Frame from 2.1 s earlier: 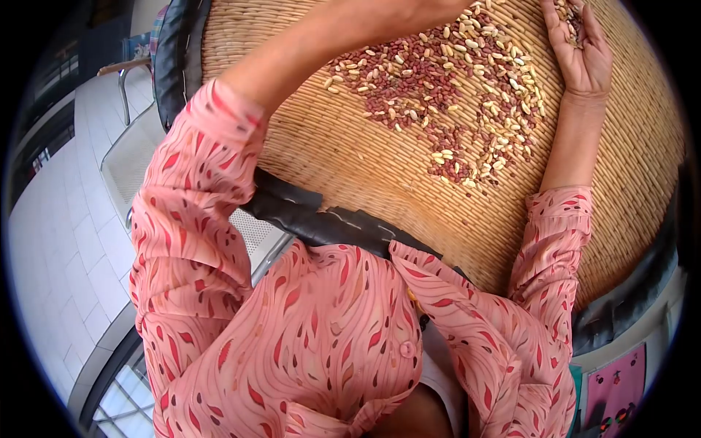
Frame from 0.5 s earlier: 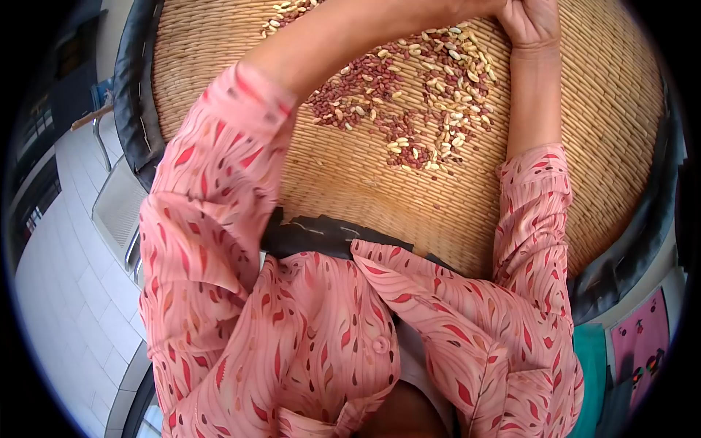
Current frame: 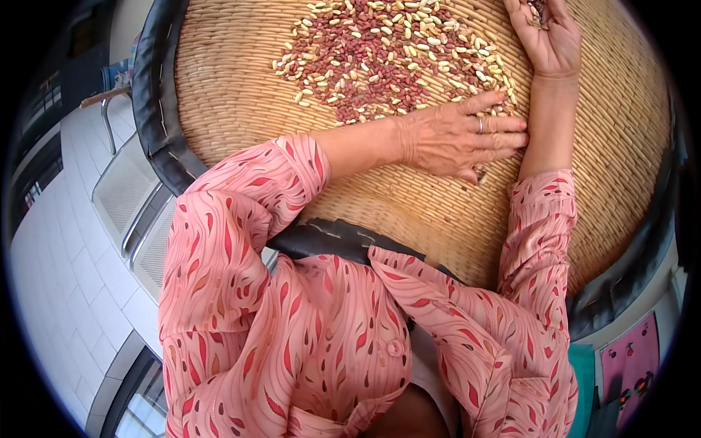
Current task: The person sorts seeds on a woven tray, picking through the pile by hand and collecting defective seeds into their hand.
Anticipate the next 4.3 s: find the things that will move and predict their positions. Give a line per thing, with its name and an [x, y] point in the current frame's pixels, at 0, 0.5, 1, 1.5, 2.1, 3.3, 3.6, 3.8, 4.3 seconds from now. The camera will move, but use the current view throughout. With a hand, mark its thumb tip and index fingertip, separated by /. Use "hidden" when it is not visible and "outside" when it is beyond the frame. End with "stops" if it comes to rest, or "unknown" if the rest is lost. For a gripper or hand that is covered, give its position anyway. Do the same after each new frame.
handful of dark and discolored seeds: [538, 12] [538, 12] [532, 1] [528, 2] hidden [532, 4] stops
pile of red and cream beans: [386, 60] [397, 83] [389, 73] [376, 73] [376, 73] [376, 73] [388, 65] [389, 64] [388, 73]
left hand: [466, 183]/[510, 153] [358, 61]/[371, 16] [316, 65]/[335, 24] [308, 116]/[324, 104] [284, 89]/[279, 85] [286, 25]/[286, 4] [333, 45]/[343, 18] [358, 84]/[374, 60] [362, 3]/outside

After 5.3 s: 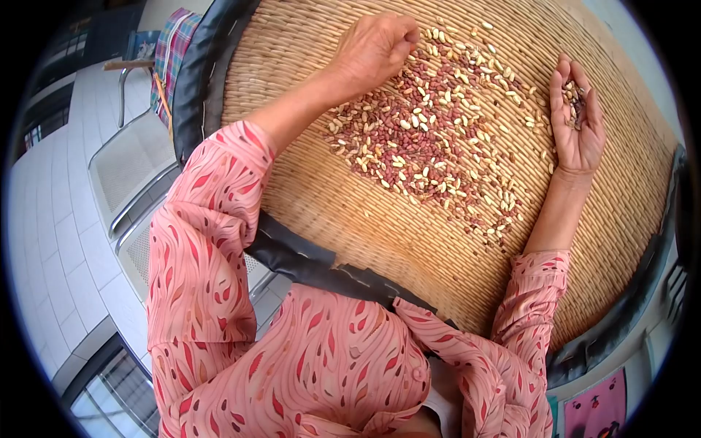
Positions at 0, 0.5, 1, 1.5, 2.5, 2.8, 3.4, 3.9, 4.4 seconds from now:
left hand: [413, 45]/[406, 46] [425, 39]/[422, 37] [560, 82]/[567, 75] [493, 97]/[497, 94] [444, 142]/[464, 140] [421, 141]/[429, 139] [457, 76]/[458, 71] [463, 75]/[461, 72] [532, 60]/[535, 60]

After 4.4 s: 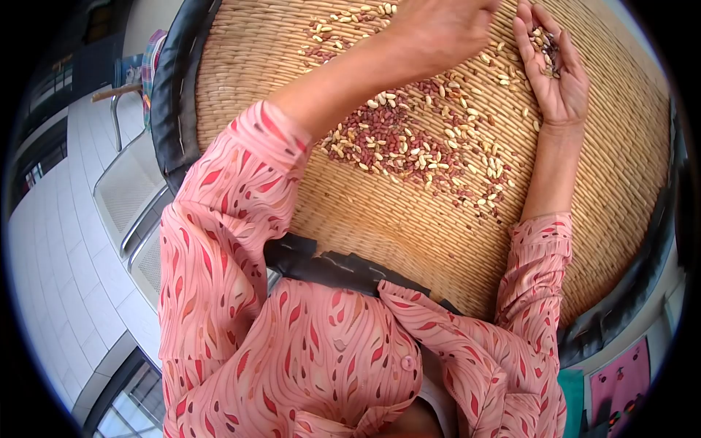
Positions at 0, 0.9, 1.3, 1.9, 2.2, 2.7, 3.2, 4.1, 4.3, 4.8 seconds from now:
pile of red and cream beans: [400, 113] [400, 113] [400, 113] [400, 113] [400, 113] [409, 119] [412, 130] stops
left hand: [482, 10]/[486, 9] [399, 72]/[396, 64] [400, 68]/[397, 63] outside [331, 57]/[326, 43] [392, 184]/[414, 174] [368, 113]/[369, 108] [494, 26]/[502, 16] [520, 19]/[523, 15] [416, 111]/[419, 105]

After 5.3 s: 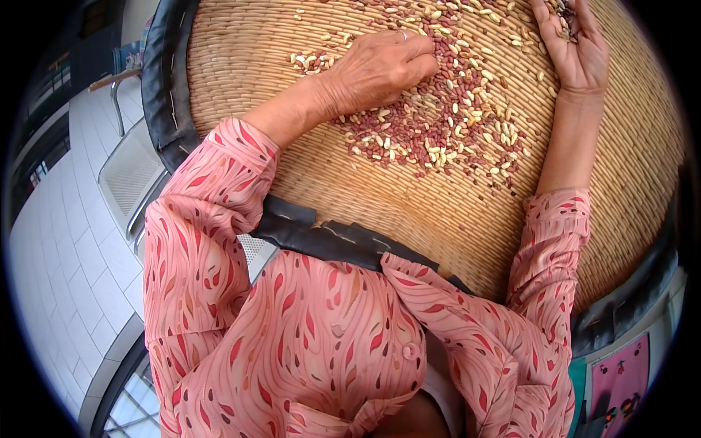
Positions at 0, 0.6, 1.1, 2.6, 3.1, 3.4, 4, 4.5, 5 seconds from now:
handful of dark and discolored seeds: [564, 18] [559, 14] [557, 9] [546, 40] [632, 182] [669, 204] [676, 222] [675, 224] hidden
left hand: [414, 70]/[424, 70] outside [415, 89]/[422, 92] [417, 153]/[426, 139] [412, 147]/[426, 138] [411, 146]/[425, 138] stops
right hand: outside [582, 4]/outside outside outside [640, 119]/[626, 127] unknown

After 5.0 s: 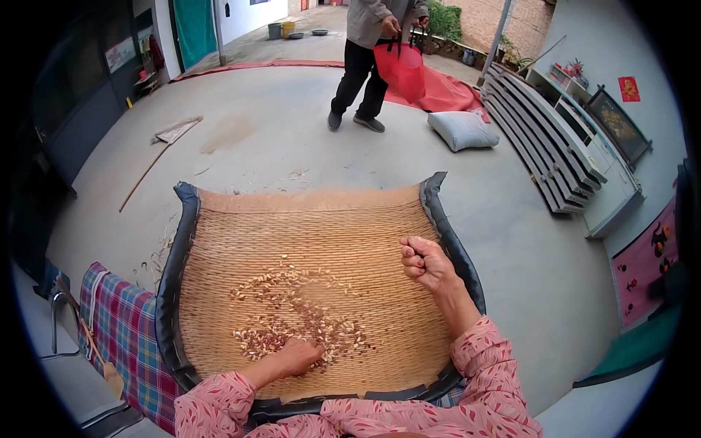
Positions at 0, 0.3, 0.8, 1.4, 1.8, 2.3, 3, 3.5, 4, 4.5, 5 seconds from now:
handful of dark and discolored seeds: [417, 257] [437, 248] [430, 251] [430, 248] [427, 248] [427, 247] [421, 253] [375, 289] hidden hidden hidden
left hand: [308, 361]/[313, 352] [309, 359]/[313, 353] [311, 362]/[313, 352] [315, 358]/[312, 355] [315, 357]/[315, 356] [319, 360]/[316, 355] [343, 306]/[350, 310] [373, 265]/[392, 268] [357, 264]/[369, 268] [352, 260]/[369, 257] [360, 267]/[372, 267]
right hand: [411, 235]/[405, 240] [431, 226]/[425, 229] [424, 229]/[419, 233] [425, 229]/[420, 232] [423, 230]/[417, 233] [428, 226]/[420, 232] [420, 229]/[415, 239] [366, 272]/[366, 272] [365, 285]/[367, 266] [361, 286]/[360, 268] [363, 290]/[368, 279]

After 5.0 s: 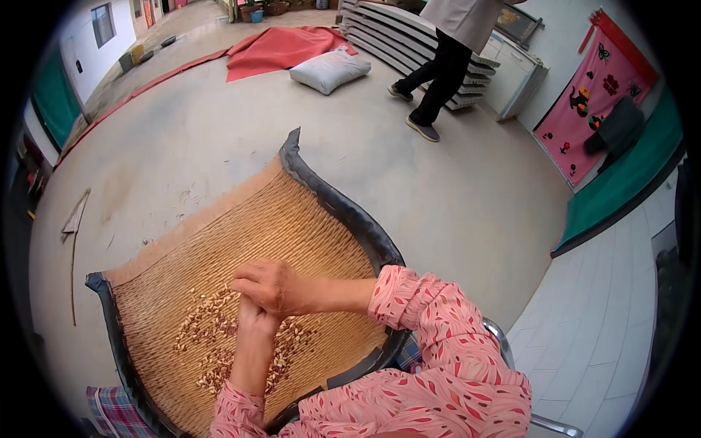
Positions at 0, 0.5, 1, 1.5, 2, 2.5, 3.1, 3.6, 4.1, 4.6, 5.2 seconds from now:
handful of dark and discolored seeds: hidden hidden hidden hidden hidden hidden hidden [186, 337] [162, 366] [169, 366] [175, 366]
pile of red and cream beans: [228, 339] [228, 339] [228, 339] [228, 339] [228, 339] [228, 339] [228, 339] [228, 339] [229, 362] [228, 359] [224, 366]
left hand: [247, 270]/[259, 263] [251, 272]/[264, 269] [254, 271]/[268, 274] [251, 275]/[268, 277] [259, 273]/[269, 276] [259, 275]/[266, 279] [260, 275]/[269, 278] [173, 313]/[183, 317] [148, 350]/[155, 351] [154, 349]/[160, 358] [156, 347]/[162, 357]
right hand: [247, 299]/[245, 287] [253, 298]/[244, 286] [251, 298]/[254, 288] [253, 298]/[258, 290] [254, 298]/[259, 289] [257, 300]/[259, 289] [261, 295]/[263, 284] [258, 260]/[253, 256] [262, 346]/[260, 342] [256, 331]/[255, 334] [254, 369]/[248, 364]

